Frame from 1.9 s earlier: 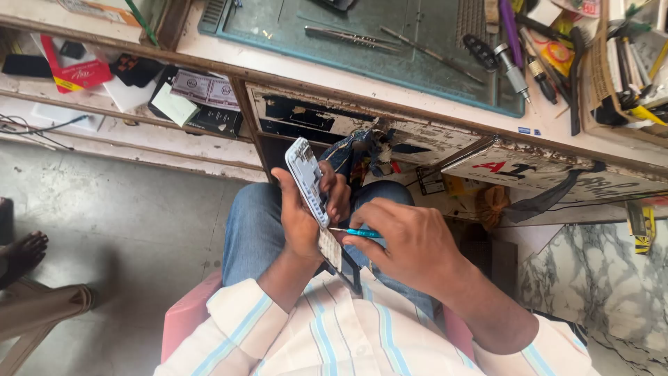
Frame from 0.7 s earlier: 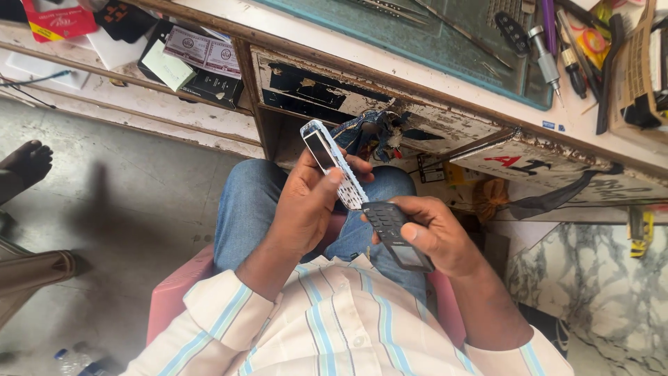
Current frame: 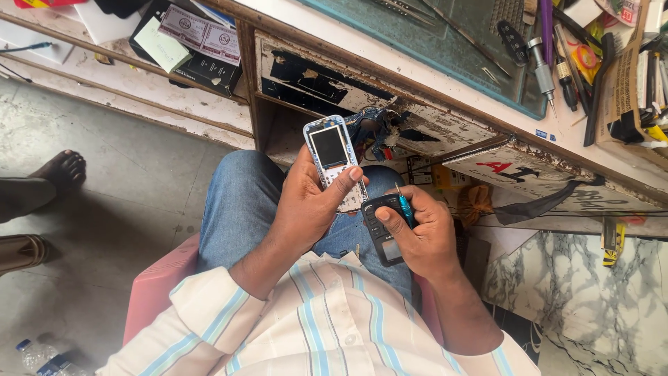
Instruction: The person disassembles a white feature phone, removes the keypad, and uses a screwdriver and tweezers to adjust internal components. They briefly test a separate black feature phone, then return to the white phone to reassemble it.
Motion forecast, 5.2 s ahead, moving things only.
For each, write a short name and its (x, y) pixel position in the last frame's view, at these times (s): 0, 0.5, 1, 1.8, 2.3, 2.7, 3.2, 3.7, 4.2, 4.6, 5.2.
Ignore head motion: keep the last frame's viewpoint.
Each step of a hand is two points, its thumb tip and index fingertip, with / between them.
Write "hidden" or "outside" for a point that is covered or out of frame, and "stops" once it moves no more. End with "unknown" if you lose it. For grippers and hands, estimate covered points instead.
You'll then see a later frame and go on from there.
white feature phone body: (335, 163) (354, 178) (344, 165) (329, 178) (325, 210) (318, 218) (342, 223) (367, 223) (378, 225) stops
black phone front cover with keypad: (389, 229) (386, 233) (385, 235) (383, 243) (388, 250) (397, 196) (414, 187) (440, 181) (455, 197) stops
teal screwdriver: (406, 208) (397, 218) (400, 214) (402, 212) (389, 222) (404, 231) (412, 226) (437, 216) (445, 226) (447, 222) (448, 221)
left hand: (356, 173)/(345, 148) (372, 192)/(365, 153) (364, 175)/(354, 142) (340, 176)/(309, 122) (330, 230)/(339, 192) (342, 214)/(336, 225) (357, 211)/(365, 216) (379, 205)/(391, 211) (393, 211)/(404, 217) stops
right hand: (379, 213)/(382, 204) (375, 231)/(378, 213) (378, 218)/(379, 213) (379, 216)/(373, 219) (381, 208)/(356, 231) (442, 204)/(384, 209) (386, 217)/(387, 201) (419, 218)/(421, 200) (430, 226)/(433, 214) stops

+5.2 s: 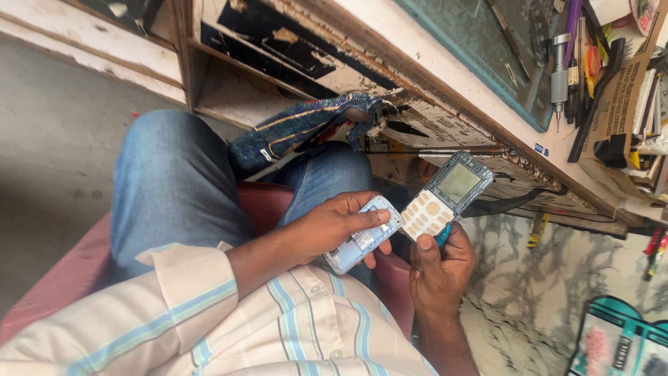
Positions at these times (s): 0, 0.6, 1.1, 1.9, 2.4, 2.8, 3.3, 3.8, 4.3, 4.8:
white feature phone body: (362, 234) (440, 133) (441, 36) (433, 2) outside stops
black phone front cover with keypad: (447, 195) (567, 141) (520, 99) (503, 65) stops
teal screwdriver: (444, 235) (521, 200) (638, 95) (548, 31) (610, 25) stops
left hand: (384, 214)/(391, 223) (440, 169)/(468, 84) (429, 81)/outside (424, 23)/outside unknown
right hand: (428, 241)/(428, 221) (506, 197)/(507, 175) (623, 82)/(662, 45) (535, 38)/(556, 7) (642, 71)/(627, 22) (633, 72)/(605, 27) (651, 71)/(587, 46) (622, 62)/(585, 46) outside/(653, 105) (380, 276)/(393, 241)

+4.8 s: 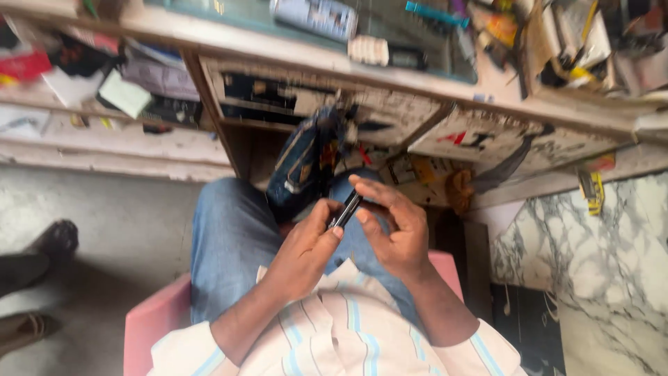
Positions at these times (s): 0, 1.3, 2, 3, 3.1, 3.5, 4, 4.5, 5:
black feature phone: (347, 210) (331, 221) (319, 214) (317, 216) (317, 216) (314, 207) stops
left hand: (339, 230)/(343, 219) (330, 242)/(333, 219) (322, 230)/(324, 213) (320, 231)/(322, 210) (319, 229)/(320, 209) (318, 223)/(317, 202) stops
right hand: (358, 213)/(359, 184) (351, 224)/(347, 198) (338, 215)/(333, 192) (335, 217)/(335, 189) (336, 218)/(337, 189) (336, 217)/(338, 190) (334, 219)/(336, 192) stops

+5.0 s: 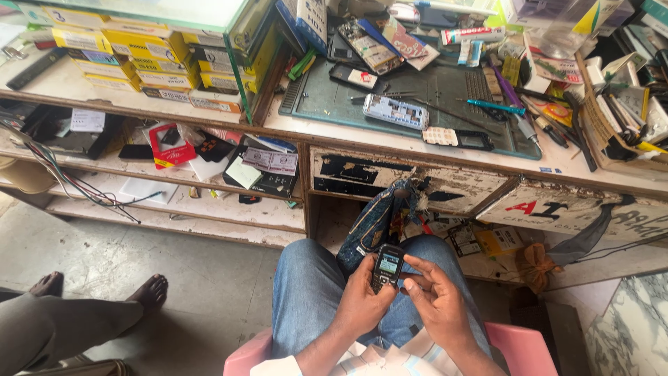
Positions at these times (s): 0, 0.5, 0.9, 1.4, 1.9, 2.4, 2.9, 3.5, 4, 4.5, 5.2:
left hand: (393, 284)/(392, 264) (393, 286)/(394, 266) (395, 284)/(394, 265) (395, 284)/(393, 266) (395, 284)/(393, 267) (396, 285)/(394, 266) (395, 284)/(394, 266) (379, 269)/(396, 264) (366, 264)/(377, 247) (366, 262)/(375, 249) (400, 295)/(365, 244)
right hand: (407, 283)/(407, 259) (409, 283)/(408, 259) (409, 283)/(408, 257) (408, 283)/(407, 257) (408, 284)/(407, 257) (408, 284)/(409, 257) (408, 283)/(409, 256) (395, 293)/(398, 258) (392, 308)/(386, 264) (394, 308)/(386, 269) (397, 306)/(392, 270)

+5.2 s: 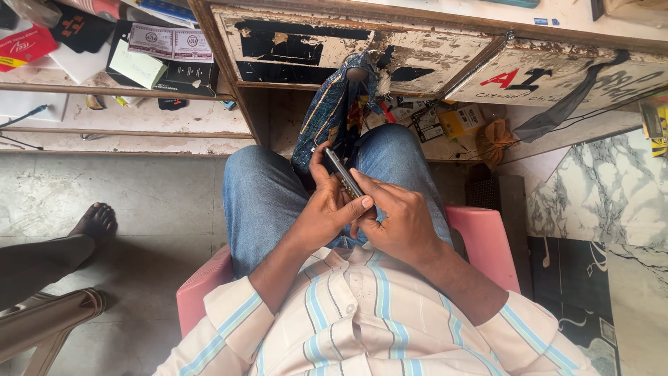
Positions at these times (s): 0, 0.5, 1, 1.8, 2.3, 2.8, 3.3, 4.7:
black feature phone: (347, 182) (340, 186) (330, 184) (335, 182) (338, 183) (357, 191) (353, 187) (368, 183)
black phone back cover: (351, 179) (365, 167) (374, 160) (370, 173) (346, 182) (363, 188) (358, 187) (371, 187)
left hand: (366, 197)/(321, 142) (333, 203)/(332, 141) (315, 186)/(336, 135) (321, 186)/(336, 148) (329, 164)/(343, 143) (368, 193)/(371, 157) (366, 191)/(370, 160) (374, 202)/(378, 163)
right hand: (363, 208)/(355, 169) (389, 196)/(369, 164) (401, 186)/(386, 156) (384, 193)/(381, 161) (352, 222)/(347, 194) (350, 239)/(369, 146) (348, 230)/(364, 146) (394, 172)/(387, 158)

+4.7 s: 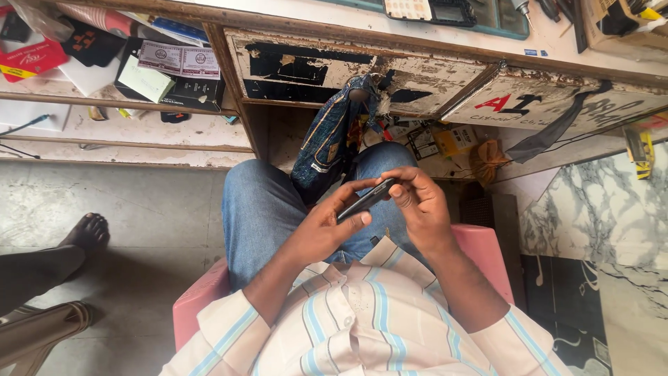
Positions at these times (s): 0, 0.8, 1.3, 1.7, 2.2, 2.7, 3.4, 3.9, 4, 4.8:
black feature phone: (366, 201) (364, 197) (365, 197) (360, 200) (355, 186) outside outside outside outside hidden
left hand: (372, 219)/(376, 180) (378, 227)/(361, 164) (362, 215)/(366, 190) (356, 218)/(354, 207) (364, 209)/(350, 179) outside outside outside outside outside
right hand: (391, 190)/(384, 176) (389, 194)/(382, 162) (389, 196)/(386, 163) (381, 205)/(376, 170) (385, 193)/(394, 146) (366, 219)/(350, 199) (385, 208)/(373, 193) (402, 174)/(403, 168) (414, 156)/(420, 151) (426, 175)/(424, 176)

